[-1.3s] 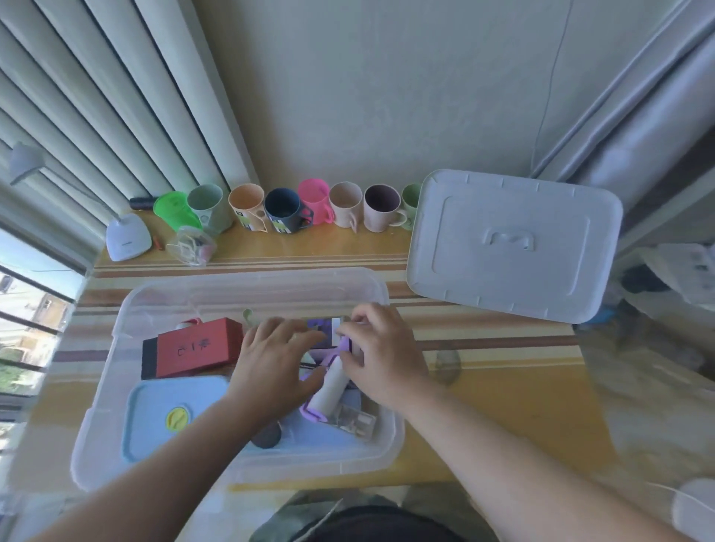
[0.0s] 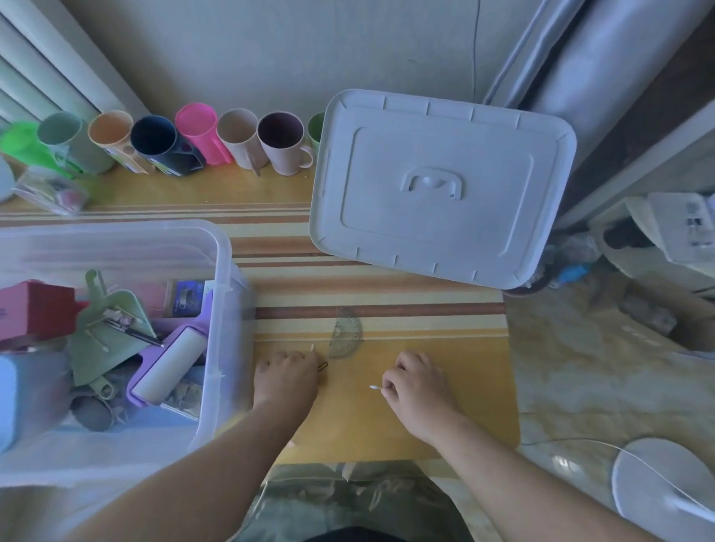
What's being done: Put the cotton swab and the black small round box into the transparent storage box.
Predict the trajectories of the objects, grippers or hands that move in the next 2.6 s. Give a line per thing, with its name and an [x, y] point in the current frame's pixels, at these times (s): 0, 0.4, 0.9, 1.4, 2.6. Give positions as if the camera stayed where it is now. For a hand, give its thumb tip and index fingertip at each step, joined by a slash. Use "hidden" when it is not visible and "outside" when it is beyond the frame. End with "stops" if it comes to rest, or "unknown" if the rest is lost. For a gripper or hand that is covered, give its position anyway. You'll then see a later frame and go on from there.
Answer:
white cotton swab: [378, 388] [335, 353] [339, 349] [375, 331] [128, 350]
white cotton swab: [313, 350] [313, 350] [307, 377] [323, 380] outside
clear plastic protractor: [345, 333] [345, 333] [341, 341] [373, 344] hidden
thin black hair tie: [322, 364] [322, 364] [315, 386] [342, 390] hidden
left hand: [299, 373]/[310, 362] [285, 383]/[300, 358] [299, 384]/[301, 385] [336, 389]/[335, 389] [65, 400]/[45, 403]
right hand: [382, 386]/[387, 389] [341, 352]/[345, 353] [346, 348]/[340, 328] [376, 346]/[381, 346] [150, 360]/[139, 382]

